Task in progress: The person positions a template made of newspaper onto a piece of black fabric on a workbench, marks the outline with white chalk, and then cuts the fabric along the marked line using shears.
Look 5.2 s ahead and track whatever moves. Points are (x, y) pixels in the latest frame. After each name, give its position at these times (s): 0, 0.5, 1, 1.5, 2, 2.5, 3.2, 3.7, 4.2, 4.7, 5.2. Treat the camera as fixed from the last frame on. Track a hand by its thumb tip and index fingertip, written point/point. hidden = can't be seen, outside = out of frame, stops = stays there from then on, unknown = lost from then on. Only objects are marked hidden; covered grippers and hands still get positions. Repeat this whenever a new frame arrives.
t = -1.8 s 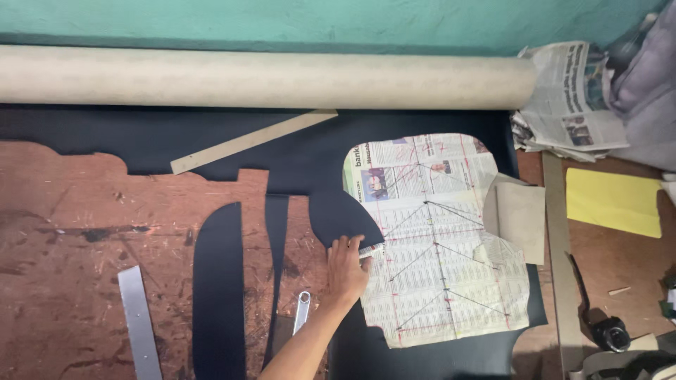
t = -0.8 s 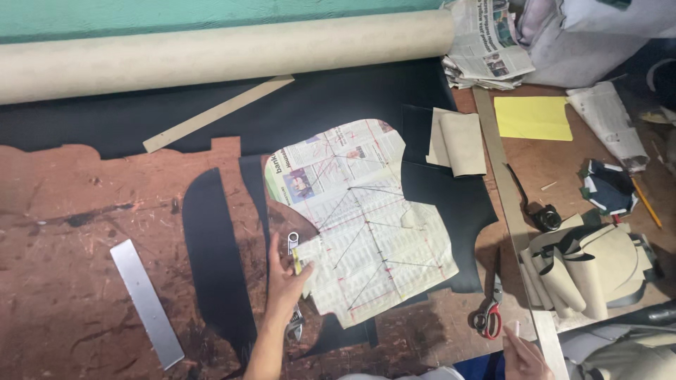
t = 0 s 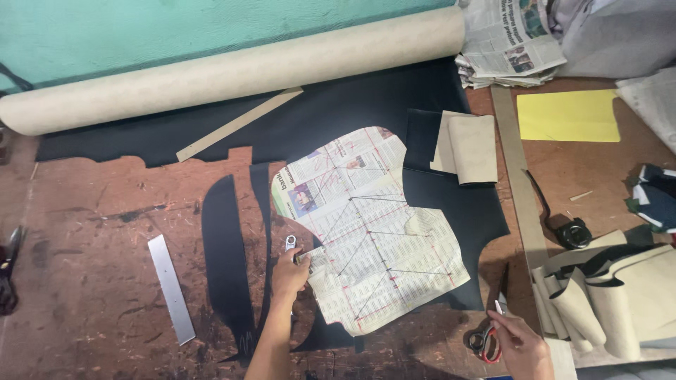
newspaper template: (368, 228) (390, 226) (402, 231) (402, 231) (402, 231) (386, 240) (369, 232) (309, 269) (310, 270) (310, 262) (319, 240)
adjustable wrench: (290, 253) (290, 253) (290, 253) (335, 261) (308, 285) (253, 294) stops
white chalk stick: (499, 308) (492, 258) (513, 251) (523, 248) (530, 260) (525, 262) stops
curved black fabric piece: (227, 264) (227, 264) (227, 264) (227, 264) (250, 270) (230, 236) stops
left hand: (309, 258)/(301, 250) (340, 291)/(319, 255) (333, 263)/(326, 258) (322, 279)/(315, 263) (305, 285)/(295, 267) (330, 302)/(325, 272) (307, 248)/(303, 243) (234, 262)/(223, 253) (313, 228)/(305, 210) (288, 201)/(284, 176) (269, 180)/(271, 173)
right hand: (497, 324)/(493, 310) (505, 265)/(505, 243) (527, 253)/(524, 239) (539, 252)/(538, 241) (484, 277)/(512, 257) (469, 279)/(495, 264) (446, 282)/(457, 273) (378, 325)/(388, 316) (379, 341)/(389, 326) (383, 340)/(396, 319) (403, 311)/(415, 293)

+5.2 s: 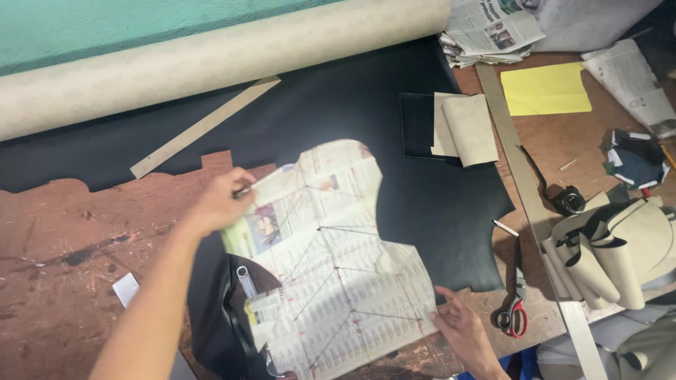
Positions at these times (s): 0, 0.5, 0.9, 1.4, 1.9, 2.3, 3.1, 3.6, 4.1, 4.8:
newspaper template: (336, 261) (296, 264) (294, 267) (297, 270) (302, 259) (299, 247) (303, 246) (298, 269) (293, 274) (295, 265)
left hand: (256, 195)/(254, 185) (220, 180)/(214, 157) (345, 264)/(335, 242) (348, 267)/(336, 240) (345, 268)/(341, 245) (351, 279)/(342, 249) (354, 282)/(360, 248) (350, 287)/(339, 241) (346, 292)/(333, 247) (345, 282)/(337, 255)
right hand: (430, 314)/(436, 290) (385, 316)/(391, 294) (394, 330)/(400, 314) (395, 334)/(402, 318) (370, 292)/(378, 256) (377, 276)/(371, 248) (365, 225)/(357, 212) (373, 274)/(367, 256) (360, 245)/(356, 221) (390, 326)/(391, 292)

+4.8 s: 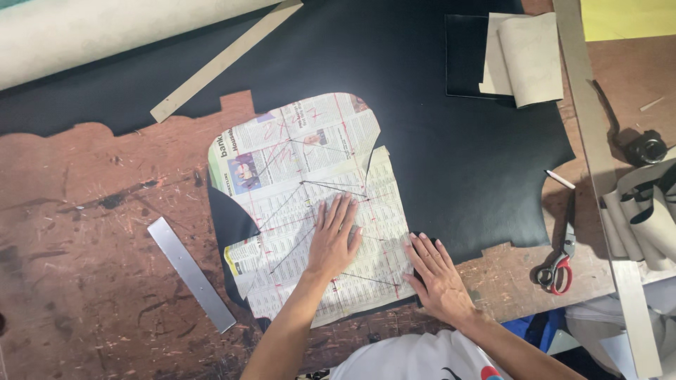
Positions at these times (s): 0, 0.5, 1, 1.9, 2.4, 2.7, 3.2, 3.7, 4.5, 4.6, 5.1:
left hand: (361, 230)/(353, 201) (362, 231)/(353, 201) (362, 230)/(353, 199) (363, 239)/(348, 199) (362, 238)/(346, 198) (363, 237)/(351, 205) (367, 246)/(353, 214) (369, 248)/(353, 211) (366, 255)/(351, 211) stops
right hand: (406, 275)/(408, 242) (396, 286)/(396, 250) (391, 290)/(391, 253) (401, 282)/(407, 245) (400, 282)/(398, 251) stops

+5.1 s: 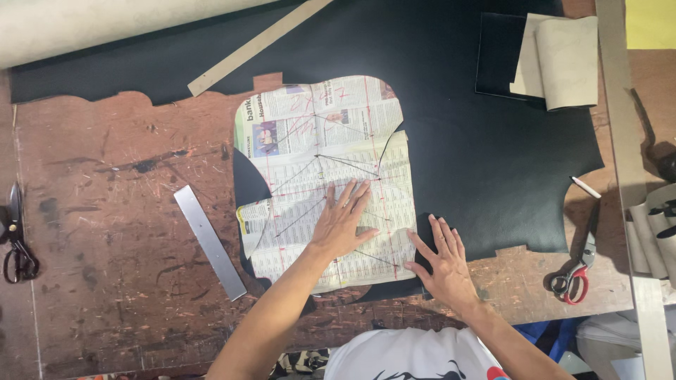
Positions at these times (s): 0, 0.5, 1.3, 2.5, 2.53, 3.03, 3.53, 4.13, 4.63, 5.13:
folded beige and black fabric: (540, 59) (540, 59) (540, 59) (540, 59) (540, 59) (540, 59) (540, 59) (531, 57) (504, 25) outside
left hand: (377, 234)/(367, 189) (377, 236)/(366, 191) (376, 241)/(367, 189) (384, 234)/(371, 193) (384, 234)/(370, 192) (364, 236)/(358, 202) (377, 271)/(356, 201) (388, 269)/(356, 199) (385, 262)/(360, 191) (390, 258)/(363, 186)

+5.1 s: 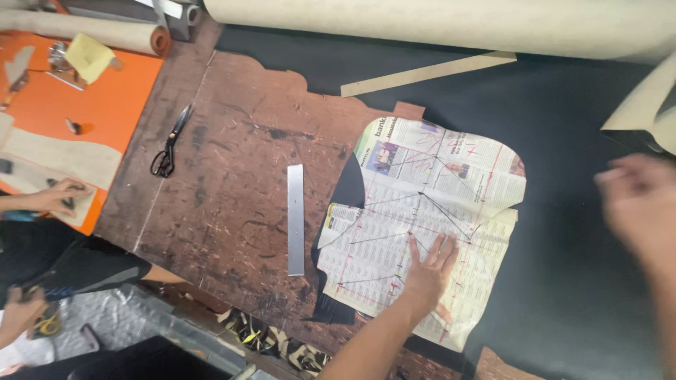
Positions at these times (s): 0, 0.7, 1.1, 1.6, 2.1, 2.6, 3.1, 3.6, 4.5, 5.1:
newspaper template: (414, 225) (414, 225) (414, 225) (414, 225) (414, 225) (414, 225) (414, 225) (413, 237) (472, 236) (450, 256)
steel ruler: (296, 220) (286, 222) (267, 225) (494, 316) (479, 288) (482, 263) (477, 275) stops
curved black fabric piece: (349, 188) (349, 188) (349, 188) (349, 188) (349, 188) (349, 188) (349, 188) (349, 188) (349, 188) (341, 223)
left hand: (445, 327)/(455, 248) (442, 341)/(455, 262) (452, 343)/(460, 262) (450, 342)/(457, 258) (450, 340)/(462, 261) (450, 348)/(459, 260) (447, 304)/(441, 239) (364, 226)/(346, 211) (469, 269)/(466, 236) (350, 284)/(359, 246)
right hand: (579, 199)/(590, 189) (277, 229)/(310, 215) (282, 231)/(284, 223) (502, 322)/(510, 311) (487, 299)/(494, 288) (486, 277)/(495, 262) (511, 368)/(514, 348) outside/(536, 368) (517, 370)/(516, 351) outside/(517, 363)

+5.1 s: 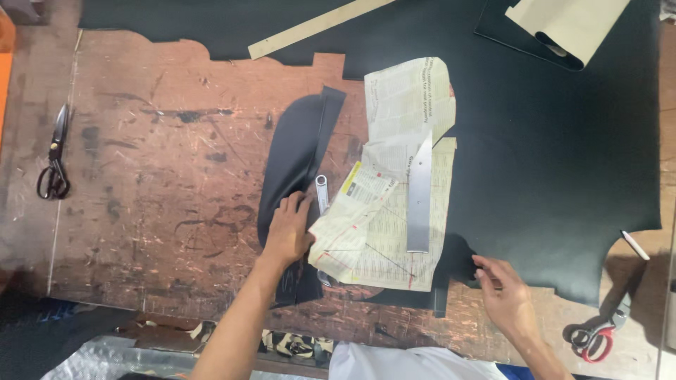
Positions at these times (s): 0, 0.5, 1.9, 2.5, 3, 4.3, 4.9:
newspaper template: (396, 185) (396, 185) (408, 179) (346, 191) (349, 200) stops
left hand: (312, 237)/(310, 197) (317, 276)/(307, 269) (407, 205)/(402, 180) (363, 199)/(369, 179) (425, 164)/(419, 136) (427, 157)/(410, 139) (426, 141)/(427, 123)
right hand: (480, 272)/(477, 256) (456, 295)/(452, 269) (548, 235)/(563, 218) (436, 166)/(449, 163) (444, 156)/(446, 153) stops

